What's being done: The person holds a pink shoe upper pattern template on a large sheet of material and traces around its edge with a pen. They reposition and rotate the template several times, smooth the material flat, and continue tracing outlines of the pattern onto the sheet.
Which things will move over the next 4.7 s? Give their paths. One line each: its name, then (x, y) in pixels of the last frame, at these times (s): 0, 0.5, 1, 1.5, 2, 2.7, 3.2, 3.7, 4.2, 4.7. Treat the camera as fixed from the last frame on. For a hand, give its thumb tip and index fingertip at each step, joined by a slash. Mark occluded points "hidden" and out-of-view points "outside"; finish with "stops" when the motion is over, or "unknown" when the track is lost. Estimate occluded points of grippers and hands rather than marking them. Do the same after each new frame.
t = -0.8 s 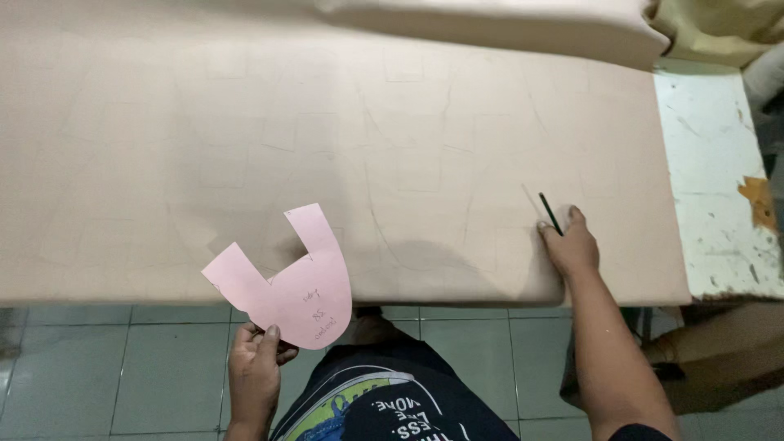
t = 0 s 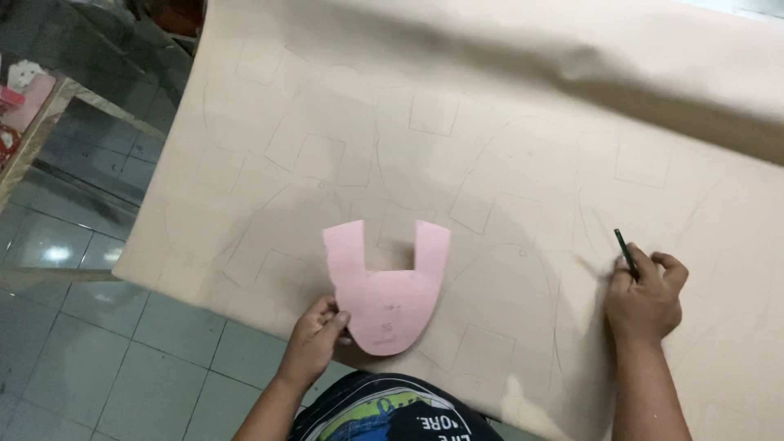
pink shoe upper pattern template: (387, 298) (368, 243) (324, 263) (325, 269) (327, 267) (327, 267) (329, 265) (330, 266) (327, 262) (319, 261)
dark green pen: (627, 255) (637, 259) (605, 206) (591, 154) (575, 156) (460, 220) (414, 111) (386, 76) (324, 104) (250, 141)
left hand: (345, 312)/(351, 307) (326, 246)/(329, 239) (287, 261)/(278, 255) (288, 265)/(278, 260) (289, 264)/(280, 258) (288, 263)/(279, 255) (288, 267)/(272, 247) stops
right hand: (623, 265)/(630, 253) (630, 266)/(640, 259) (566, 188)/(567, 181) (558, 141)/(557, 138) (531, 158)/(528, 159) (428, 221)/(426, 215) (381, 116)/(382, 111) (355, 80)/(358, 77) (297, 118)/(295, 113) (229, 154)/(227, 149)

